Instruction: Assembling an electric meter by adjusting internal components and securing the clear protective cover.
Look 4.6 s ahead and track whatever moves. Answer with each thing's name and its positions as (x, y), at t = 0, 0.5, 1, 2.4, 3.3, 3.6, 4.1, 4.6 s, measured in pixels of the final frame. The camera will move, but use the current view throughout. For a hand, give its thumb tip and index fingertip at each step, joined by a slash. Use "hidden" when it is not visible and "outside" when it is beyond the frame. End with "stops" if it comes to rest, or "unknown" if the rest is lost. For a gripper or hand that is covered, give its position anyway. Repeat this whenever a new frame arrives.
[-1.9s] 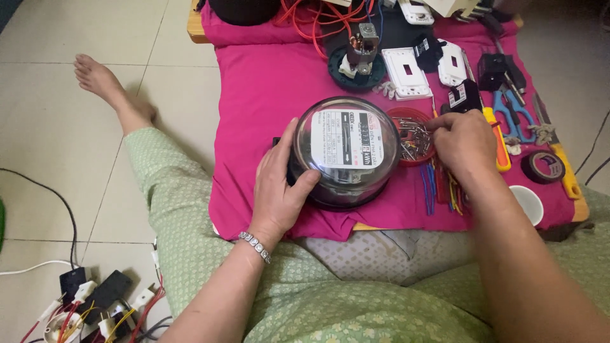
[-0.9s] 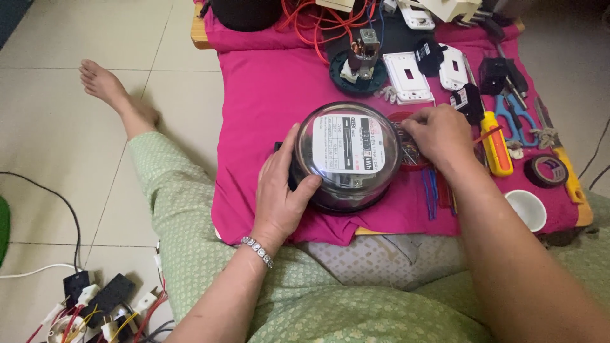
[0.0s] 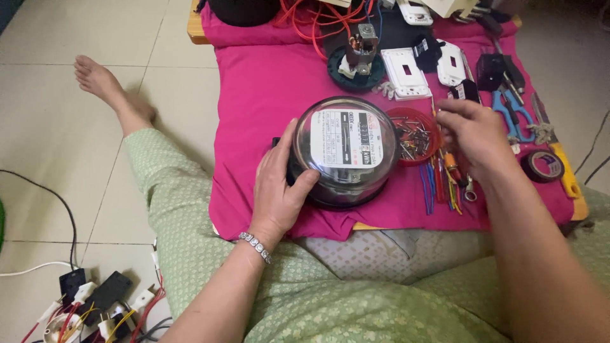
small metal screw: (435, 115) (406, 146) (401, 152) stops
right hand: (442, 116)/(436, 106) (414, 154)/(410, 139) (404, 162)/(399, 150) (405, 167)/(402, 159) (402, 166)/(401, 156) (407, 169)/(405, 159) (405, 166)/(402, 157) (401, 164)/(400, 155)

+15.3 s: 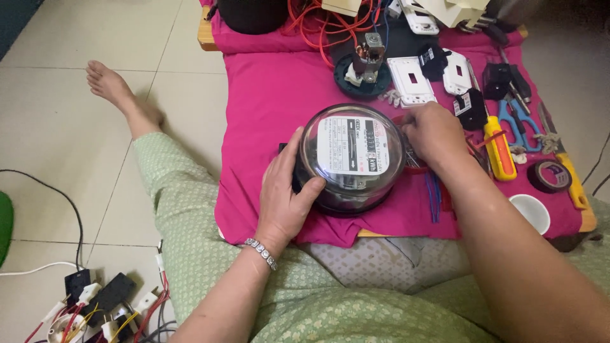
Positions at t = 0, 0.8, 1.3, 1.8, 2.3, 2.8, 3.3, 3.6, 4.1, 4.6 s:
small metal screw: hidden hidden (419, 133) (395, 197) (360, 214) (352, 225) (267, 161) (283, 147) (298, 152) (302, 155)
left hand: (327, 182)/(302, 128) (327, 183)/(301, 130) (326, 184)/(300, 130) (302, 193)/(299, 188) (351, 231)/(350, 214) (351, 237)/(353, 224) (262, 162)/(258, 149) (279, 154)/(279, 139) (295, 159)/(298, 150) (291, 165)/(298, 156)
right hand: (408, 129)/(404, 126) (416, 135)/(412, 133) (429, 143)/(424, 127) (405, 193)/(403, 186) (377, 212)/(373, 209) (370, 220)/(362, 222) (423, 163)/(420, 160) (425, 140)/(412, 134) (418, 136)/(402, 135) (424, 144)/(407, 144)

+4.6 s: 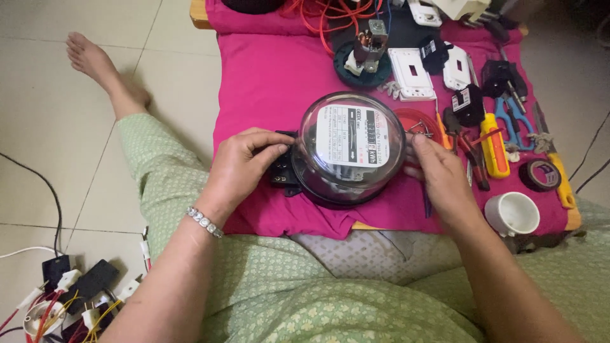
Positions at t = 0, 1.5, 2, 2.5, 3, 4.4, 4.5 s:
right hand: (418, 136)/(401, 136) (443, 151)/(420, 152) (443, 152)/(419, 153) (442, 151)/(419, 154) (442, 151)/(419, 153) (390, 172)/(397, 136) (388, 172)/(395, 135)

